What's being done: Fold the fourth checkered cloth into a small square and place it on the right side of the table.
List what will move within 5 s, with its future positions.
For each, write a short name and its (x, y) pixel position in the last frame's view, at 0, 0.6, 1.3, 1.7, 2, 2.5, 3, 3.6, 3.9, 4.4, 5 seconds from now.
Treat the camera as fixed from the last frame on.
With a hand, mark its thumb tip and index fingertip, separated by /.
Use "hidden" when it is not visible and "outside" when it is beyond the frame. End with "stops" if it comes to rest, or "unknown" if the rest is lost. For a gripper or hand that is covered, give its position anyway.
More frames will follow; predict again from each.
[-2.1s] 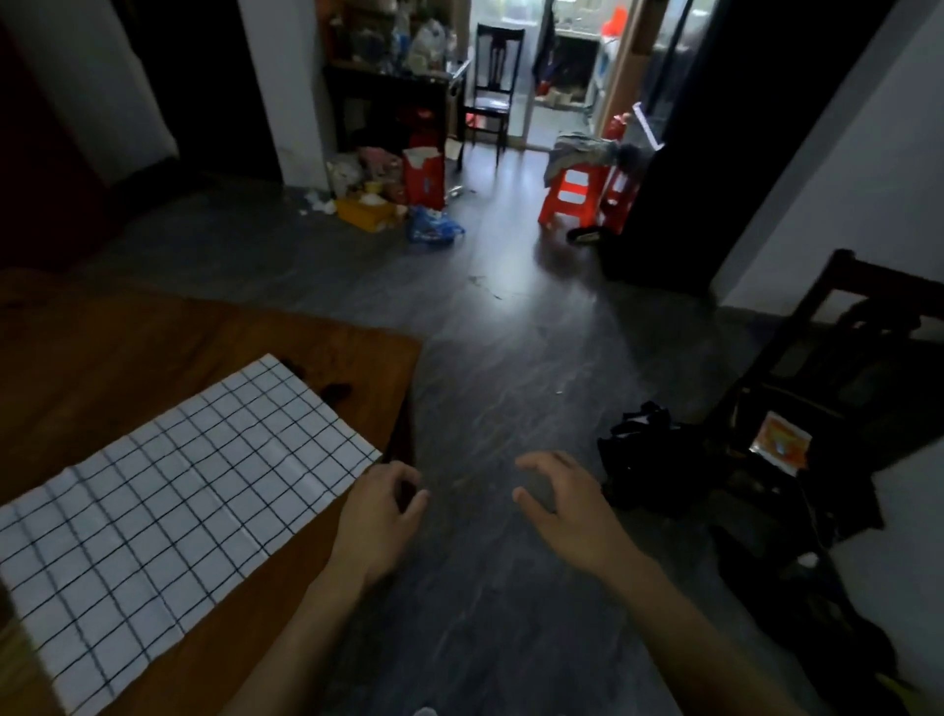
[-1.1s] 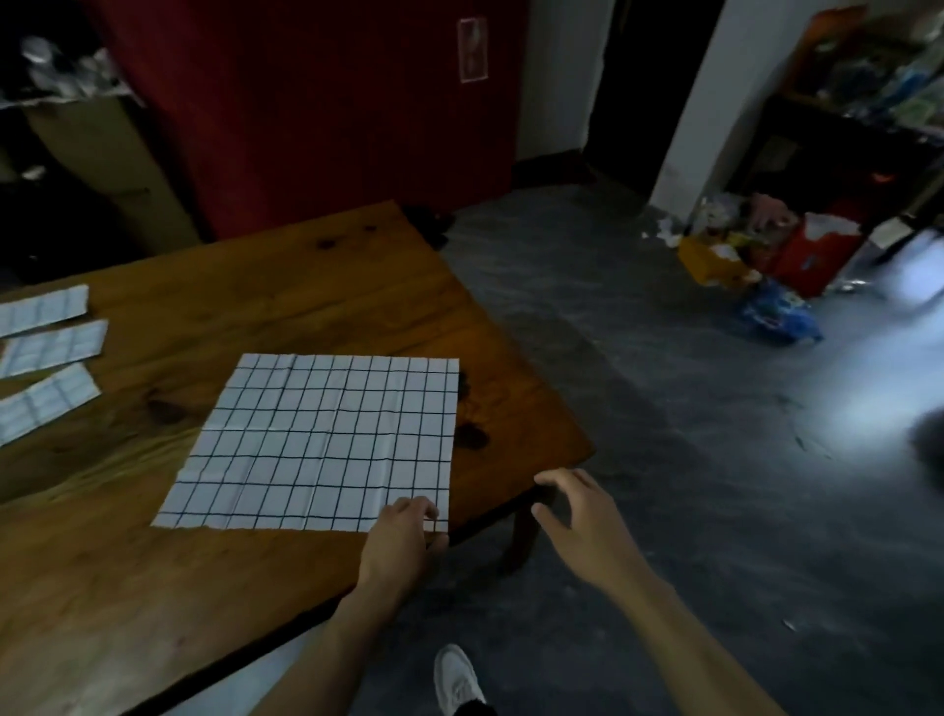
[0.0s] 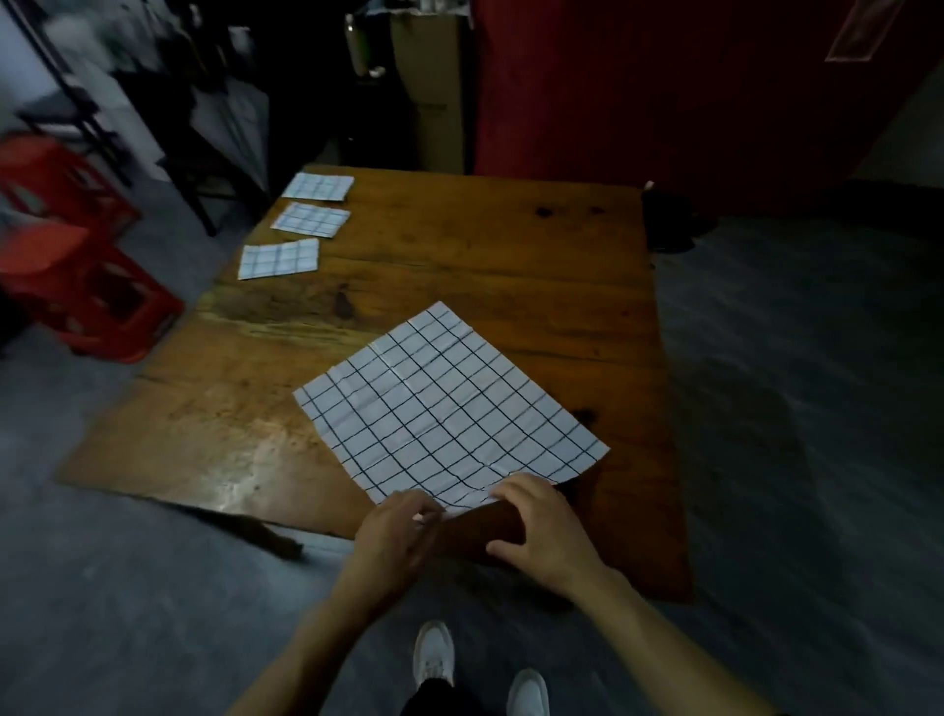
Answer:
white checkered cloth: (443, 410) (408, 420) (404, 427) (406, 429) (399, 430) (409, 435) (412, 438) (410, 435) (411, 438) (406, 439) (401, 439)
left hand: (441, 514)/(443, 517) (313, 517)/(325, 511) (233, 482)/(228, 489) (234, 416)/(230, 421) (247, 374)/(244, 379) (274, 365)/(272, 366) (313, 401)/(312, 383) (359, 458)/(366, 422) (374, 459)/(380, 427) (391, 451)/(397, 422) (386, 461)/(384, 436)
right hand: (484, 546)/(487, 490) (504, 485)/(496, 484) (479, 468)/(474, 465) (455, 387)/(457, 382) (450, 345)/(450, 342) (447, 347)/(441, 330) (430, 392)/(434, 362) (388, 449)/(382, 407) (396, 450)/(392, 409) (440, 442)/(449, 408) (480, 444)/(486, 409)

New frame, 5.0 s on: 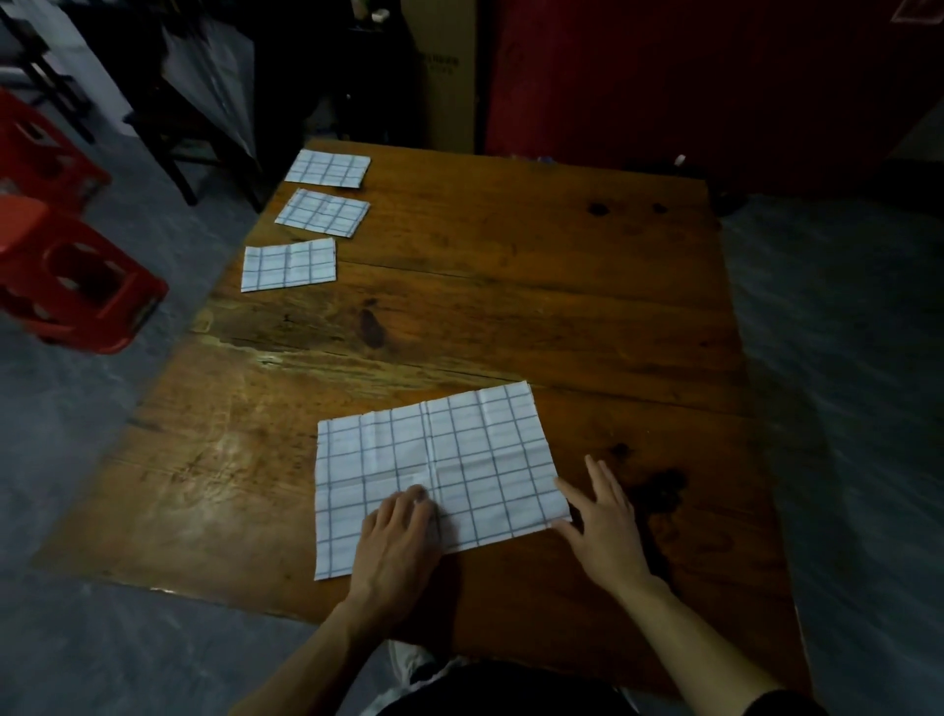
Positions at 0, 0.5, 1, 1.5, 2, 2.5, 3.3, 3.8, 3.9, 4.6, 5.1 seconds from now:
white checkered cloth: (435, 474) (434, 473) (424, 479) (425, 479) (426, 476) (430, 480) (499, 536) (574, 626) (574, 643) (501, 499) (493, 504)
left hand: (445, 545)/(440, 510) (406, 554)/(396, 515) (329, 584)/(333, 559) (324, 579)/(332, 566) (329, 578)/(340, 554) (375, 551)/(371, 539) (406, 531)/(410, 528) (432, 582)/(440, 592) (432, 595)/(447, 591) (439, 395)/(445, 381) (430, 449)/(438, 443)
right hand: (553, 519)/(557, 472) (504, 518)/(496, 480) (418, 581)/(407, 538) (416, 568)/(415, 533) (412, 562)/(412, 538) (381, 531)/(376, 522) (581, 587)/(578, 566) (746, 649)/(705, 633) (753, 631)/(707, 610) (605, 397)/(595, 411) (580, 470)/(566, 453)

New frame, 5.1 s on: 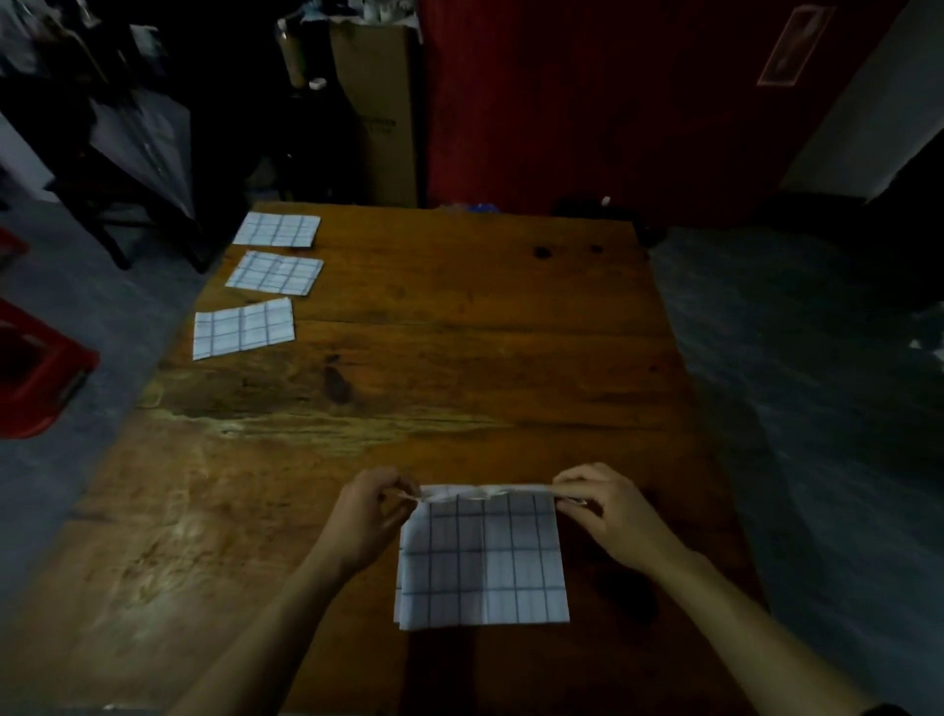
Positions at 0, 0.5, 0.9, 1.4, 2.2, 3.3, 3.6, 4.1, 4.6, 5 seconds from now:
white checkered cloth: (481, 549) (482, 550) (486, 551) (489, 551) (485, 553) (488, 550) (502, 532) (494, 525) (496, 508) (496, 510)
left hand: (412, 502)/(420, 495) (410, 541)/(422, 525) (461, 566)/(466, 488) (486, 542)/(479, 479) (444, 557)/(428, 490) (464, 504)/(466, 471) (479, 483)/(471, 483) (448, 504)/(455, 497) (400, 485)/(402, 447) (412, 493)/(411, 465)
right hand: (561, 503)/(545, 487) (555, 531)/(542, 495) (511, 578)/(502, 495) (512, 542)/(512, 478) (530, 541)/(534, 476) (531, 498)/(528, 485) (521, 459)/(519, 459) (542, 475)/(543, 476) (517, 482)/(513, 482) (513, 521)/(517, 509)

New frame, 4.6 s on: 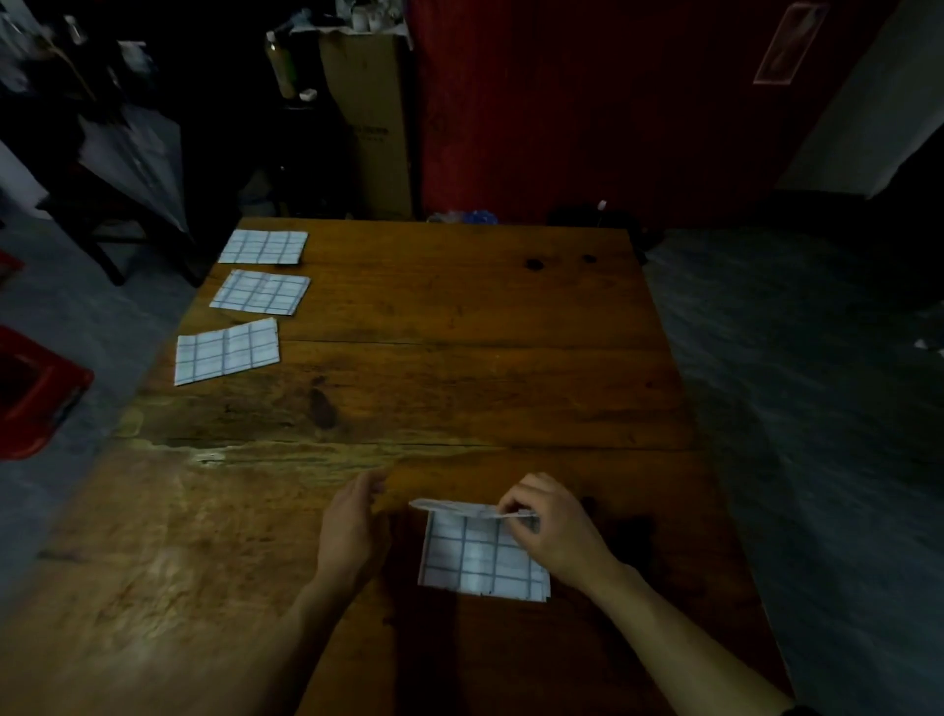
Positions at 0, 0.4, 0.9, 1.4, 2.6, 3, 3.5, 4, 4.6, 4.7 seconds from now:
white checkered cloth: (482, 546) (483, 547) (491, 547) (484, 548) (484, 562) (474, 523) (511, 481) outside outside outside
left hand: (384, 519)/(386, 478) (396, 527)/(395, 498) (452, 526)/(456, 489) (467, 565)/(469, 501) (448, 524)/(449, 501) (425, 502)/(420, 501) (438, 448)/(437, 452) (355, 708)/outside outside outside
right hand: (505, 517)/(500, 517) (501, 559)/(505, 545) (525, 524)/(529, 485) (489, 574)/(490, 510) (507, 533)/(513, 523) (503, 498)/(505, 500) (569, 451)/(569, 450) (560, 634)/(564, 644) outside outside

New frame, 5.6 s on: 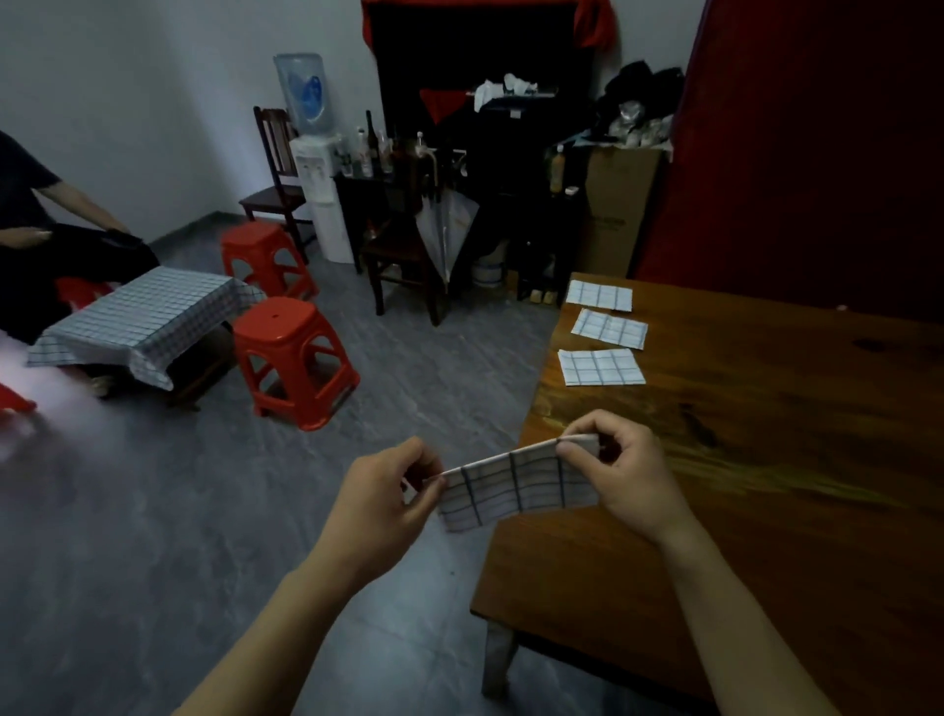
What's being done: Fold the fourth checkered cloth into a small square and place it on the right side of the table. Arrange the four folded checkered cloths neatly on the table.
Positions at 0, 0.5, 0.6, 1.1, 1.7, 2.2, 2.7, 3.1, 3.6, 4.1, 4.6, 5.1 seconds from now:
white checkered cloth: (516, 481) (468, 389) (462, 376) (471, 364) (571, 351) (581, 348) (573, 381) (601, 405) (596, 426) stops
left hand: (442, 480)/(440, 481) (413, 371)/(405, 371) (410, 356)/(404, 355) (431, 330)/(423, 329) (542, 330)/(541, 330) (575, 326)/(574, 330) (574, 351)/(569, 354) (587, 381)/(583, 381) (580, 390)/(598, 395) (568, 393)/(584, 399) (561, 393)/(575, 399) (579, 377)/(596, 383)
right hand: (559, 443)/(564, 445) (513, 360)/(512, 360) (506, 347)/(504, 346) (514, 342)/(512, 334) (605, 335)/(601, 331) (613, 322)/(607, 319) (618, 373)/(616, 364) (650, 382)/(669, 378) (583, 424)/(606, 433) (570, 412)/(602, 426) (560, 418)/(592, 427) (584, 401)/(608, 412)

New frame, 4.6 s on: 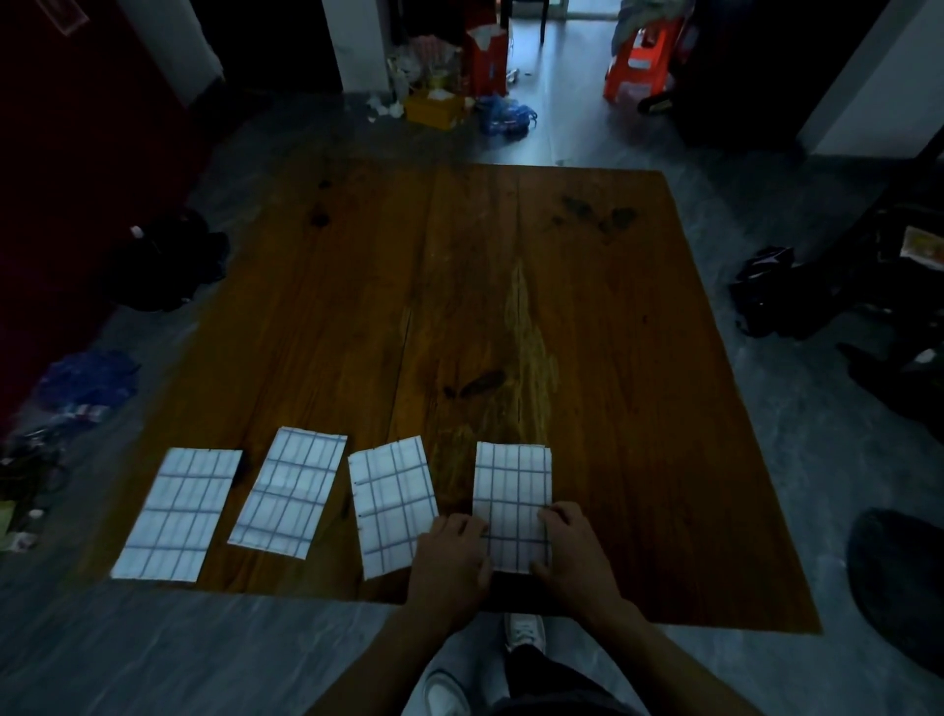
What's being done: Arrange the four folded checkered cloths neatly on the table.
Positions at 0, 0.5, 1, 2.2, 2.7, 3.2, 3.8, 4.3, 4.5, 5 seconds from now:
folded white checkered cloth: (289, 492) (289, 492) (289, 492) (289, 492) (289, 492) (286, 489) (282, 498) (275, 494) (271, 493) (257, 493)
left hand: (487, 561)/(484, 537) (465, 532)/(463, 503) (389, 519)/(380, 491) (353, 553)/(363, 507) (316, 556)/(323, 521) (237, 527)/(248, 495) (216, 571)/(240, 532) (221, 565)/(240, 527) (221, 566)/(241, 525) (150, 537)/(168, 496)
right hand: (530, 558)/(536, 508) (509, 520)/(518, 485) (428, 526)/(426, 502) (397, 564)/(408, 545) (394, 530)/(396, 514) (289, 542)/(304, 514) (264, 571)/(296, 537) (263, 566)/(299, 527) (262, 565)/(298, 525) (193, 568)/(202, 539)

